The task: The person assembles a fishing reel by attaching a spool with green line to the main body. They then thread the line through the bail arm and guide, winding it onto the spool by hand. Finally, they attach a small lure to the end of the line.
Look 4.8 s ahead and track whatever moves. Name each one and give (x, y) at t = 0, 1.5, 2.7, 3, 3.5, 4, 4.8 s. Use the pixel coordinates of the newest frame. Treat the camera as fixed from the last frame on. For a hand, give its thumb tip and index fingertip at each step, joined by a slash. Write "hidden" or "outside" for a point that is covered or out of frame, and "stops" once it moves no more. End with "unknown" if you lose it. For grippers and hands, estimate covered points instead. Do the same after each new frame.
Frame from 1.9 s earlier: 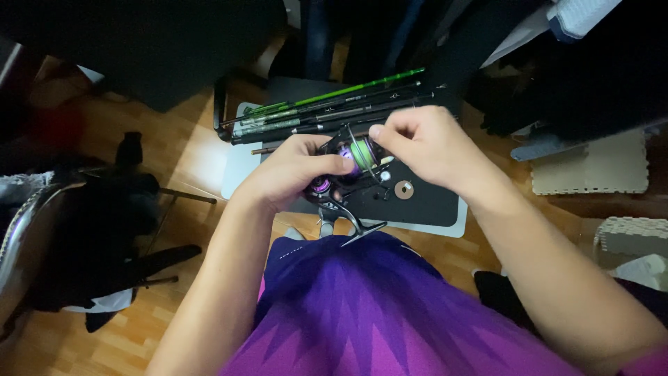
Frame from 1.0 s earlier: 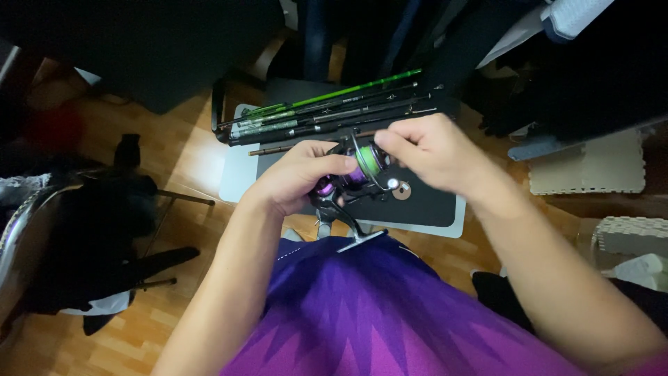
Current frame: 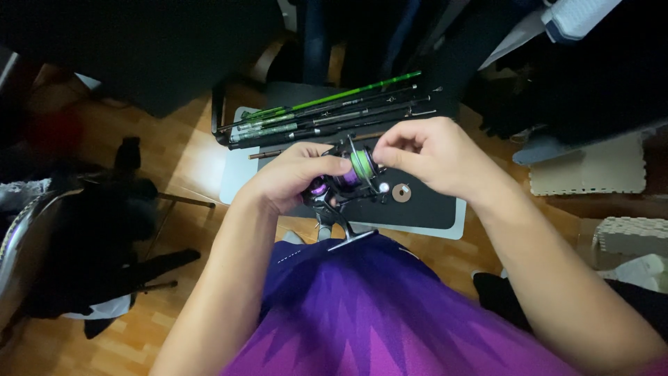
black and purple spinning reel with green line: (342, 180) (342, 182) (345, 178) (351, 165) (348, 180) (355, 183) (344, 195)
left hand: (349, 164)/(356, 169) (347, 166)/(356, 170) (355, 163)/(343, 175) (351, 135)/(362, 153) (360, 169)/(345, 174) (371, 180)/(347, 170) (354, 171)/(352, 190)
right hand: (379, 160)/(377, 155) (370, 148)/(383, 173) (379, 159)/(393, 179) (383, 139)/(398, 144) (380, 149)/(379, 181) (373, 175)/(379, 187) (382, 169)/(379, 190)

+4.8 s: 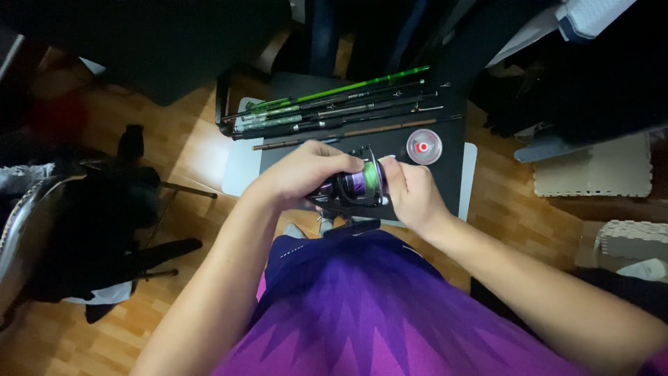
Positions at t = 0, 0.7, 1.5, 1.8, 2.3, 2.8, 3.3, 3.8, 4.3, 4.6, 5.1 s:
black and purple spinning reel with green line: (349, 186) (353, 167) (354, 156) (374, 176) (351, 139) (376, 138) (392, 153) (360, 144) (341, 143) (323, 149) (281, 148)
left hand: (359, 162)/(357, 181) (362, 146)/(348, 161) (336, 141)/(338, 147) (359, 182)/(357, 198) (348, 156)/(343, 169) (374, 183)/(364, 155) (388, 189)/(380, 168) (342, 151)/(351, 143) (349, 150)/(353, 150) (315, 137)/(338, 160) (259, 132)/(304, 147)
right hand: (388, 161)/(384, 182) (396, 131)/(390, 161) (379, 144)/(373, 141) (386, 149)/(376, 152) (389, 148)/(385, 155) (399, 154)/(392, 161) (386, 168)/(377, 182) (404, 153)/(396, 160) (331, 198)/(338, 181) (394, 169)/(392, 150) (382, 219)/(395, 190)

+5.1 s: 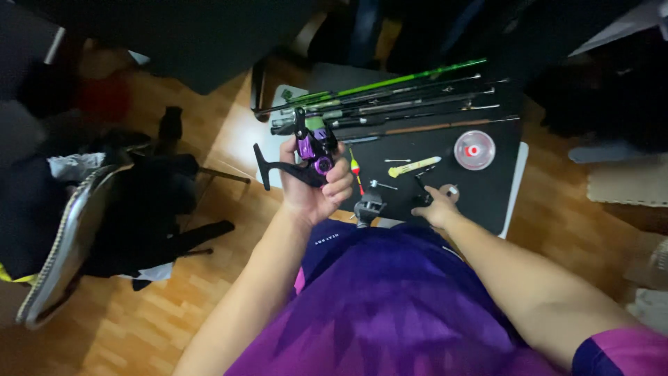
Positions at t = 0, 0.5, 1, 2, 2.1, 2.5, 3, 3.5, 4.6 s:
black and purple spinning reel with green line: (312, 151) (317, 145) (321, 142) (317, 143) (316, 142) (315, 141) (319, 138) (361, 126) (364, 145)
black reel crank handle: (422, 185) (422, 185) (422, 185) (422, 185) (422, 185) (431, 173) (432, 167) (437, 152) (403, 192)
left hand: (290, 133)/(336, 151) (296, 131)/(340, 147) (303, 125)/(344, 144) (297, 127)/(339, 144) (297, 126)/(337, 142) (295, 127)/(337, 141) (299, 123)/(340, 139) (352, 120)/(367, 144) (347, 126)/(378, 165)
right hand: (412, 214)/(428, 185) (399, 215)/(408, 196) (408, 218)/(414, 193) (413, 205)/(421, 197) (420, 193)/(431, 182) (422, 195)/(432, 184) (430, 184)/(436, 180) (445, 153)/(440, 158) (406, 171)/(398, 163)

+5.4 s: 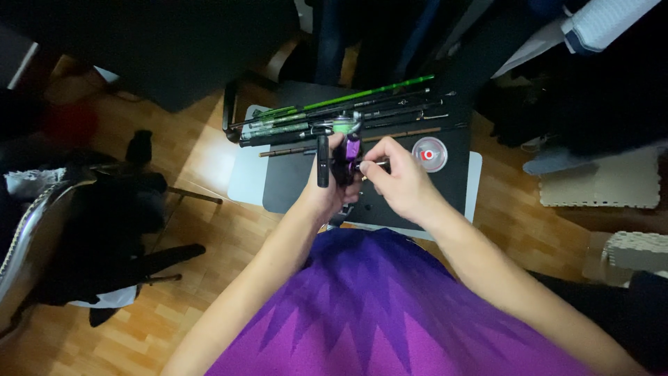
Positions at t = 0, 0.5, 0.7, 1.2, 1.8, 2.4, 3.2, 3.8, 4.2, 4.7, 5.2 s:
black and purple spinning reel with green line: (344, 149) (343, 139) (346, 140) (368, 128) (371, 140) (360, 129) (328, 122) (331, 118) (329, 118) (341, 126) (349, 132)
black reel crank handle: (376, 164) (370, 155) (375, 158) (409, 156) (422, 133) (413, 126) (369, 99) (369, 96) (367, 98) (380, 106) (387, 110)
small black handle screw cap: (371, 211) (371, 211) (371, 211) (371, 211) (371, 211) (371, 211) (371, 211) (371, 211) (375, 190) (381, 163) (384, 145)
left hand: (335, 135)/(358, 164) (331, 123)/(366, 153) (332, 125)/(359, 149) (361, 135)/(357, 132) (386, 153)/(384, 157) (377, 131)/(379, 149) (300, 108)/(345, 134) (305, 104)/(344, 130) (305, 105)/(345, 124) (321, 110)/(354, 133) (335, 119)/(364, 150)
right hand: (361, 167)/(366, 165) (372, 163)/(377, 145) (369, 163)/(366, 146) (374, 143)/(369, 134) (391, 135)/(367, 132) (387, 127)/(366, 137) (381, 226)/(381, 201) (381, 225)/(378, 209) (380, 230)/(379, 219) (383, 169)/(379, 174) (371, 163)/(378, 152)

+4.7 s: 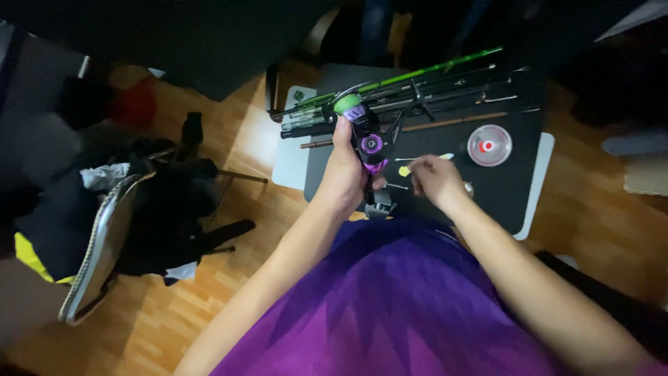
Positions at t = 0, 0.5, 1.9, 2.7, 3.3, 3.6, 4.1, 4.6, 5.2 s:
black and purple spinning reel with green line: (363, 132) (371, 140) (379, 144) stops
black reel crank handle: (407, 109) (414, 115) (422, 124) stops
small black handle screw cap: (409, 167) (401, 185) (401, 193) (398, 197) (397, 196) (397, 204) (398, 202) stops
left hand: (341, 116)/(378, 138) (355, 127)/(388, 158) (378, 138)/(391, 157) (370, 137)/(400, 164) (370, 140)/(401, 164) (371, 141)/(401, 165) (370, 143)/(402, 163) (372, 143)/(401, 167) (375, 142)/(396, 170)
right hand: (414, 165)/(410, 171) (395, 176)/(403, 162) (398, 170)/(401, 159) (393, 174)/(403, 159) (392, 176)/(405, 166) (394, 178)/(400, 163) (396, 181)/(399, 165) (393, 174)/(400, 158) (394, 179)/(403, 164)

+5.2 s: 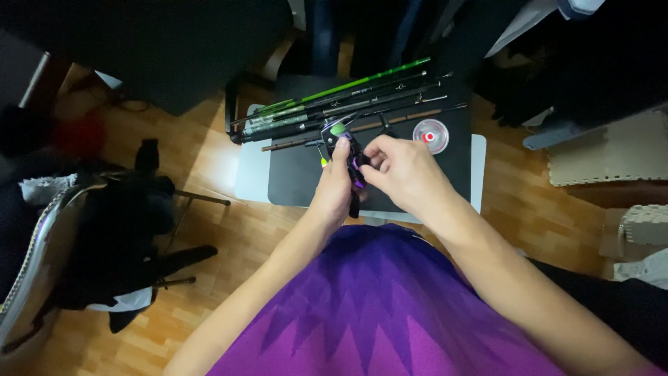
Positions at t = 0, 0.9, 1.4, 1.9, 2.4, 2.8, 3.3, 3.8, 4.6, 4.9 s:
black and purple spinning reel with green line: (344, 146) (352, 134) (347, 133) (338, 131) (341, 131) (338, 113) (347, 102) (367, 101) (374, 97) (364, 98)
black reel crank handle: (382, 123) (376, 114) (369, 111) (363, 108) (368, 107) (363, 96) hidden hidden hidden hidden
small black handle screw cap: (363, 160) (376, 137) (367, 138) (360, 141) (362, 139) (361, 129) hidden hidden hidden hidden
left hand: (341, 140)/(362, 167) (359, 129)/(363, 144) (354, 129)/(356, 140) (346, 128)/(353, 140) (346, 129)/(354, 138) (345, 115)/(356, 125) (368, 113)/(346, 112) (397, 123)/(349, 104) (404, 119)/(352, 98) (395, 114)/(350, 107)
right hand: (360, 169)/(367, 156) (377, 143)/(384, 167) (369, 146)/(379, 161) (360, 146)/(370, 146) (362, 145)/(370, 145) (362, 139)/(365, 122) (371, 133)/(378, 128) (384, 139)/(378, 130) (393, 129)/(387, 131) (387, 130)/(384, 127)

